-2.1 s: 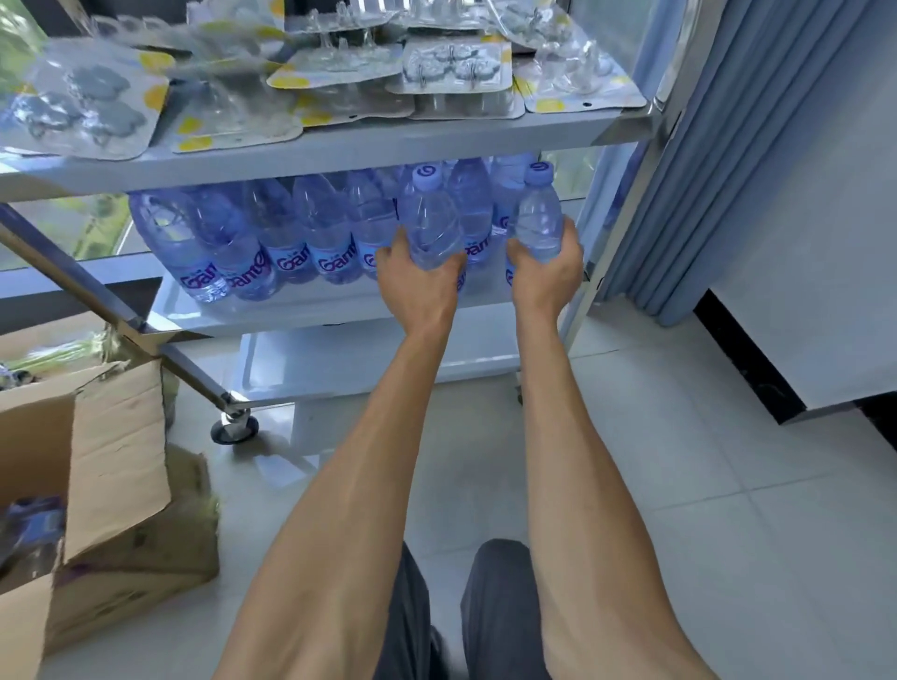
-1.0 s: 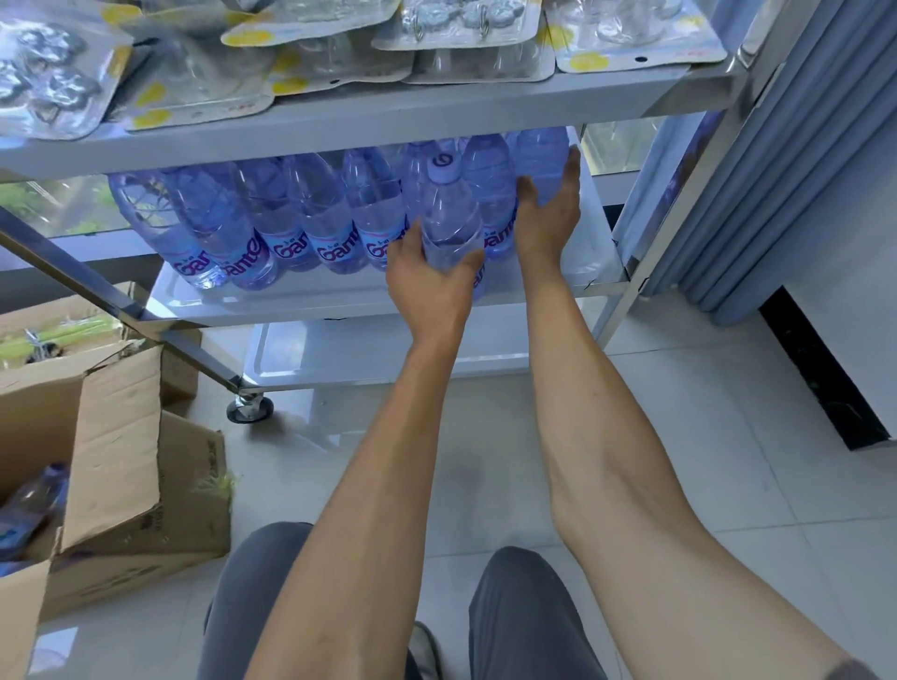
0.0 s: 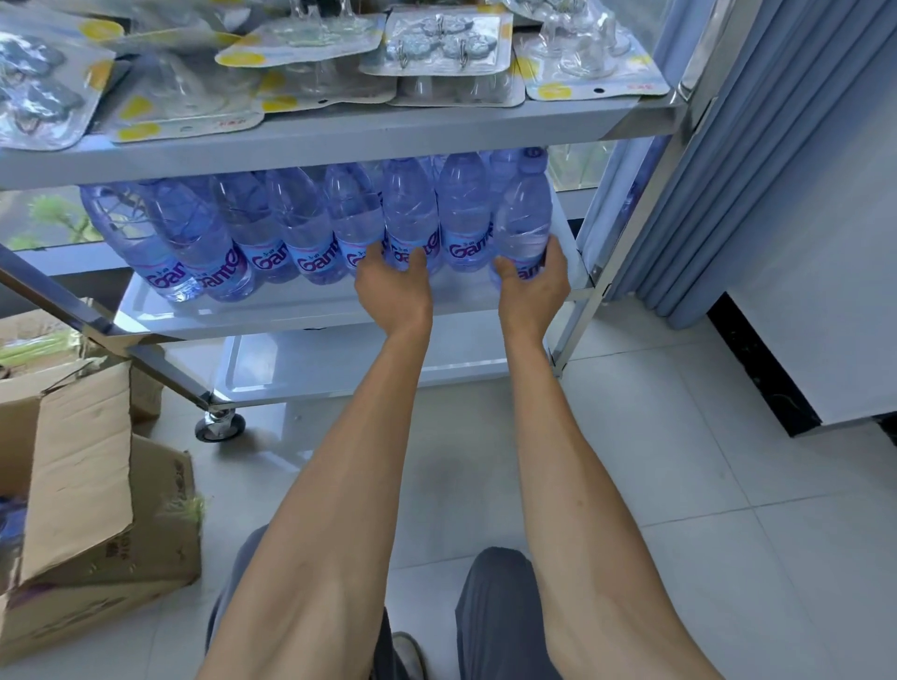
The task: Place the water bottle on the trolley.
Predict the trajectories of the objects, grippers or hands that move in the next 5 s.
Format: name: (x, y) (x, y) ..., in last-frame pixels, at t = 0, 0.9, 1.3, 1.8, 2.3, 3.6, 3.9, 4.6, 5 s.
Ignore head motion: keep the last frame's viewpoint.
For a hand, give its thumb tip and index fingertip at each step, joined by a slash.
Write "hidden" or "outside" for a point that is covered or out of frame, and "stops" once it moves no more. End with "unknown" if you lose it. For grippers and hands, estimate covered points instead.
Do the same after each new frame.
clear water bottle with blue cap: (523, 222) (525, 204) (516, 206) (515, 204) (519, 203) (514, 201) (499, 211) stops
left hand: (416, 247)/(398, 247) (429, 244)/(387, 236) (430, 246)/(389, 238) (425, 239)/(397, 238) (424, 243)/(393, 239) (423, 267)/(398, 267) (404, 279)/(392, 276) (213, 381)/(196, 372) outside
right hand: (494, 260)/(526, 241) (504, 232)/(545, 217) (498, 233)/(535, 213) (473, 246)/(481, 251) (499, 244)/(506, 249) (493, 243)/(525, 226) (469, 266)/(478, 259) (372, 382)/(395, 354) outside

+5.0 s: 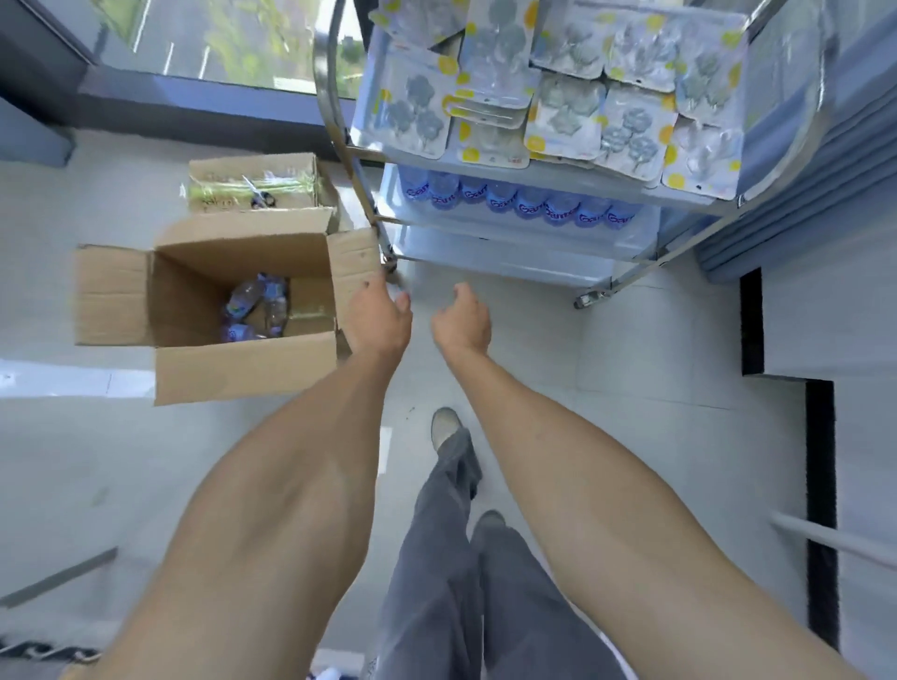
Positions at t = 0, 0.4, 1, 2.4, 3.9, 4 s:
clear water bottle with blue cap: (240, 332) (240, 332) hidden (249, 333) (256, 325) (253, 318)
clear water bottle with blue cap: (275, 306) (275, 306) (275, 306) (277, 294) (299, 324) (294, 320)
left hand: (398, 291)/(386, 283) (190, 305)/(178, 295) (145, 260)/(144, 258) (241, 339)/(246, 323) (249, 334)/(244, 326) (250, 328)/(243, 324)
right hand: (446, 313)/(454, 292) (305, 309)/(317, 287) (218, 268)/(227, 255) (255, 313)/(262, 309) (283, 326)/(301, 313) (278, 322)/(298, 307)

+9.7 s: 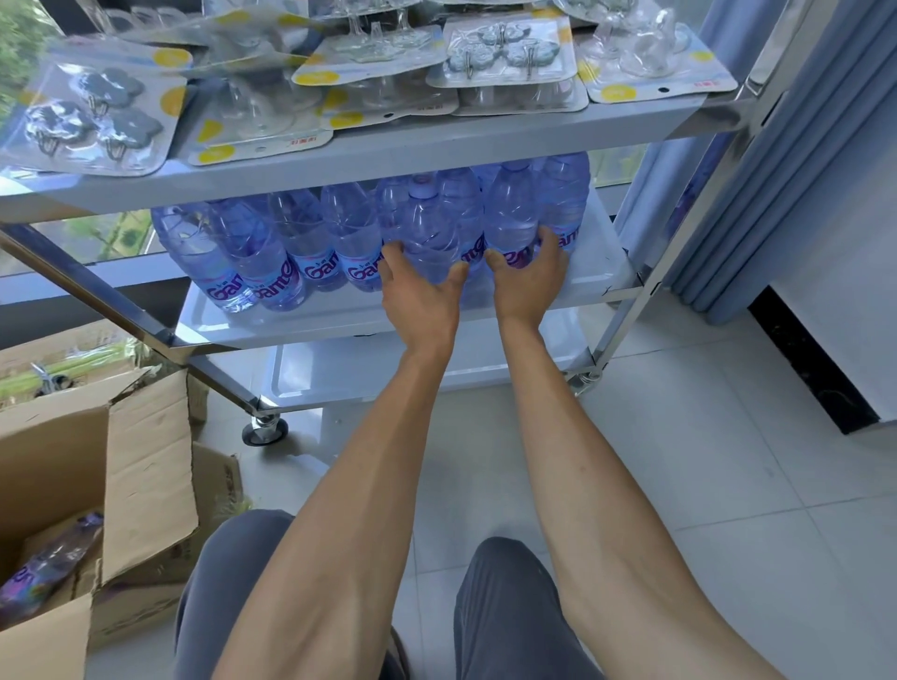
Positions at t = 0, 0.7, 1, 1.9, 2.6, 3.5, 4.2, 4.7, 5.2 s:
clear water bottle with blue cap: (430, 236) (470, 245) (529, 250) (567, 215) (566, 211) (564, 206) (559, 214) stops
left hand: (463, 262)/(408, 246) (447, 300)/(445, 263) (447, 281)/(465, 257) (510, 245)/(498, 256) (512, 272)/(492, 271) (502, 274)/(490, 275) (478, 276)/(476, 279) (317, 361)/(312, 346) outside
right hand: (487, 251)/(529, 231) (459, 277)/(492, 244) (508, 261)/(538, 239) (542, 263)/(587, 232) (544, 251)/(586, 226) (593, 200)/(576, 193) (596, 245)/(604, 235) (441, 365)/(442, 347) (156, 478)/(194, 437)

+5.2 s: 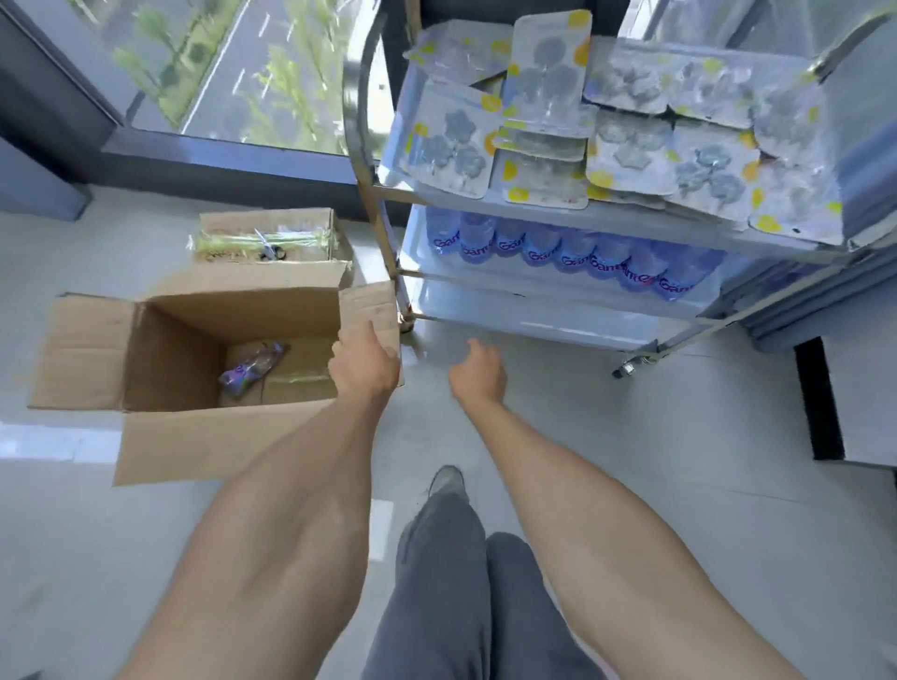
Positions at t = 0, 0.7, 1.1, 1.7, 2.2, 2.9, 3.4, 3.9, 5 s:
clear water bottle with blue cap: (252, 367) (252, 367) (252, 367) (252, 367) (257, 363) (273, 383) (283, 389) (256, 384) (423, 371)
left hand: (382, 346)/(368, 331) (45, 341)/(39, 324) (111, 320)/(109, 315) (213, 368)/(207, 363) (232, 385)/(228, 359) (270, 393)/(266, 395) (258, 386)/(260, 392) (236, 363)/(240, 370) (393, 376)/(394, 388)
right hand: (459, 366)/(468, 349) (175, 347)/(191, 318) (173, 318)/(189, 304) (255, 378)/(267, 368) (272, 396)/(283, 381) (280, 385)/(284, 390) (278, 380)/(283, 389) (251, 359)/(259, 375) (408, 354)/(416, 370)

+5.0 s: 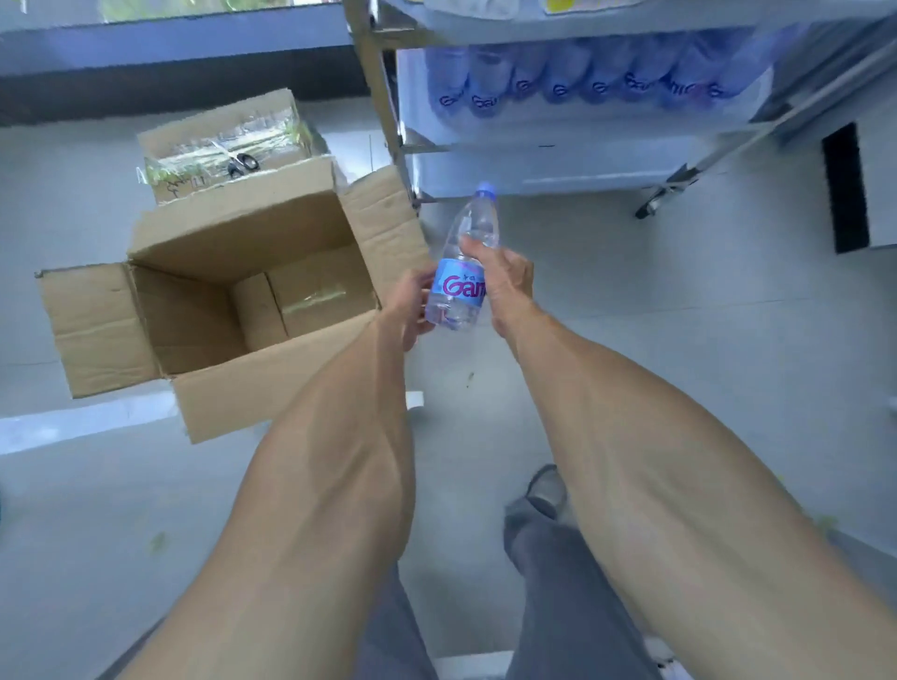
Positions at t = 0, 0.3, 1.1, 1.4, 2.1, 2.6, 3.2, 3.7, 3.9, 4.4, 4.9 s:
clear water bottle with blue cap: (464, 262) (665, 229) (642, 205) (654, 205) (695, 203) (714, 175) (757, 108) (788, 92) (787, 85) (789, 58) (787, 59)
left hand: (439, 275)/(445, 287) (571, 256)/(581, 258) (611, 204)/(607, 224) (616, 220)/(631, 223) (652, 218)/(674, 211) (685, 197)/(685, 191) (676, 109)/(656, 99) (671, 114)/(654, 102) (657, 122)/(644, 114) (669, 121)/(650, 113) (670, 119)/(653, 116)
right hand: (454, 246)/(465, 262) (617, 211)/(609, 228) (646, 172)/(651, 181) (644, 177)/(666, 168) (692, 161)/(710, 162) (683, 175)/(729, 121) (730, 106)/(788, 79) (762, 96)/(828, 75) (761, 86)/(826, 65) (768, 65)/(829, 35) (757, 71)/(816, 42)

